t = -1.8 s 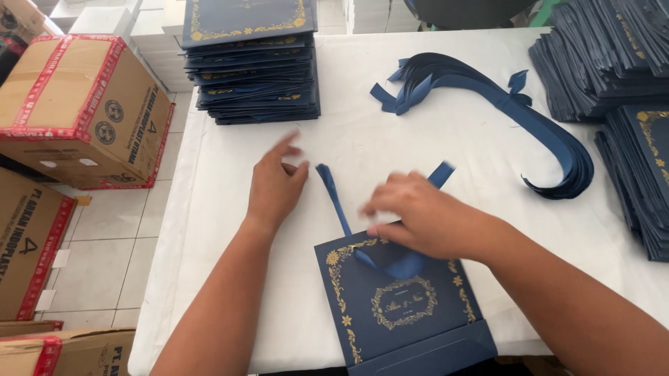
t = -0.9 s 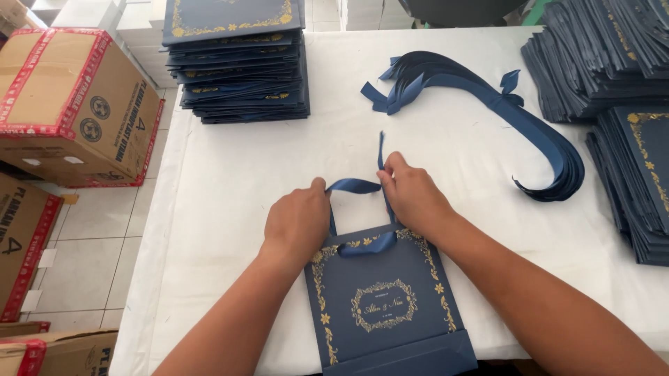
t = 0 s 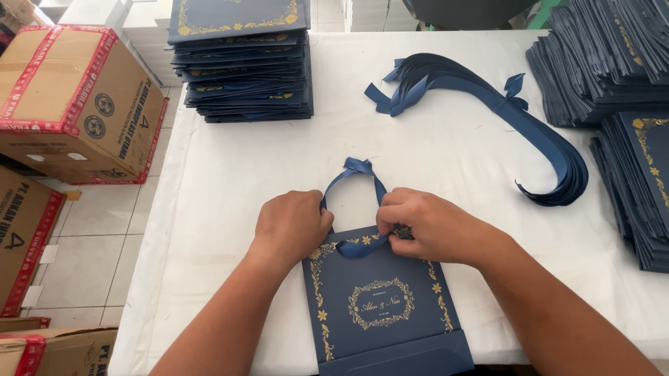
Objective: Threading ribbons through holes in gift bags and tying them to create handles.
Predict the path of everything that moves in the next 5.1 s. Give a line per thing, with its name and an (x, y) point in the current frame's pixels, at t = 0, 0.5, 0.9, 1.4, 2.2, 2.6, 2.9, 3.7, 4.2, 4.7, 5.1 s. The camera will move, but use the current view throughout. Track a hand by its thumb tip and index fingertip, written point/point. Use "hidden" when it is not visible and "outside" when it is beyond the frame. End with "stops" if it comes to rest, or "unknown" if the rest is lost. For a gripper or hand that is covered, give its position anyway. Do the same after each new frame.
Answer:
navy gift bag with gold print: (382, 303) (382, 300) (387, 296) (378, 306) (380, 280) (383, 280) (382, 281) (379, 281) (359, 249) (382, 221) (367, 233)
blue satin ribbon: (358, 169) (349, 178) (350, 170) (350, 164) (367, 138) (375, 134) (365, 144) (356, 142) (334, 136) (365, 145) (342, 160)
left hand: (318, 210)/(309, 215) (316, 205)/(308, 212) (315, 199)/(308, 209) (332, 169)/(320, 169) (364, 141)/(365, 141) (356, 136)/(363, 127) (360, 144)/(362, 127) (347, 126)/(346, 129) (301, 105)/(294, 114) (348, 136)/(341, 142) (334, 163)/(333, 152)
right hand: (394, 238)/(391, 236) (388, 191)/(385, 190) (378, 186)/(385, 194) (367, 175)/(373, 169) (367, 130)/(362, 123) (377, 125)/(366, 130) (361, 138)/(353, 146) (350, 153)/(358, 138) (360, 153)/(355, 156) (362, 142)/(359, 146) (347, 157)/(346, 167)

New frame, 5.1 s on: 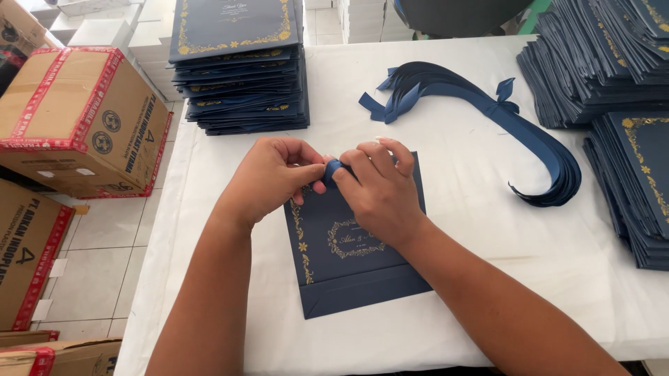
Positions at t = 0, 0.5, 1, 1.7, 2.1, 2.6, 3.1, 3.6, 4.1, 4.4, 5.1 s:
navy gift bag with gold print: (359, 238) (357, 241) (356, 239) (356, 239) (362, 241) (372, 244) (371, 242) (367, 247) (370, 249) (367, 257) (364, 262)
blue satin ribbon: (333, 169) (331, 157) (342, 159) (346, 156) (348, 168) (358, 154) (368, 157) (355, 163) (350, 150) (352, 158) (348, 157)
left hand: (328, 172)/(328, 162) (319, 166)/(310, 97) (333, 157)/(314, 108) (343, 151)/(319, 127) (342, 161)/(327, 125) (336, 142)/(325, 131) (362, 156)/(364, 149) (349, 159)/(351, 150) (339, 143)/(345, 141) (345, 147)/(349, 144) (337, 140)/(342, 107)
right hand: (340, 166)/(340, 176) (337, 159)/(342, 166) (346, 158)/(344, 163) (342, 162)/(350, 161) (345, 162)/(344, 149) (363, 150)/(365, 148) (371, 149)/(371, 144) (354, 157)/(367, 148) (355, 147)/(354, 148) (352, 153)/(345, 164) (350, 150)/(349, 150)

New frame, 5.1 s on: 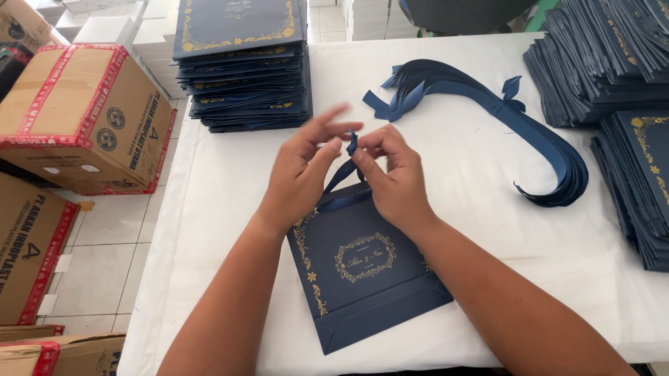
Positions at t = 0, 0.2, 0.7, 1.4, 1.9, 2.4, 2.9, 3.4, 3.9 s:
blue satin ribbon: (351, 155) (355, 144) (356, 152) (366, 155) (374, 156) (377, 153) (378, 156) (370, 151) (367, 148)
left hand: (340, 137)/(346, 105) (358, 161)/(371, 147) (348, 155)/(361, 176) (351, 155)/(360, 179) (360, 150)/(365, 177) (357, 151)/(365, 177) (360, 154)/(365, 176) (355, 154)/(361, 178) (358, 152)/(362, 173)
right hand: (353, 147)/(352, 148) (358, 148)/(362, 144) (365, 145)/(362, 146) (377, 140)/(377, 156) (354, 155)/(360, 155) (362, 150)/(368, 148) (366, 160)/(371, 156) (368, 154)/(369, 148) (375, 140)/(373, 146)

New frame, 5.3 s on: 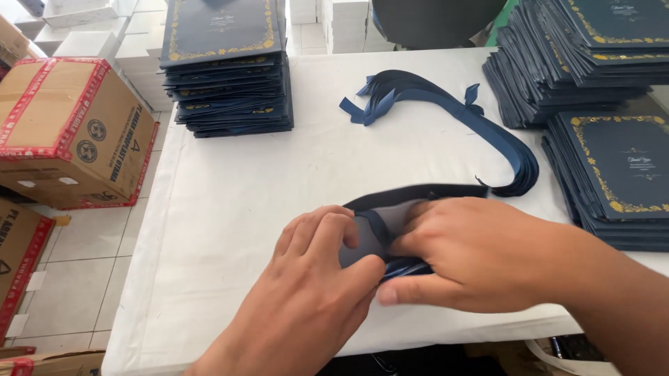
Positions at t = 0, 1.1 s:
navy gift bag with gold print: (402, 235) (324, 90)
left hand: (367, 269)/(358, 279) (270, 219)/(262, 170)
right hand: (379, 295)/(424, 281) (373, 166)/(374, 144)

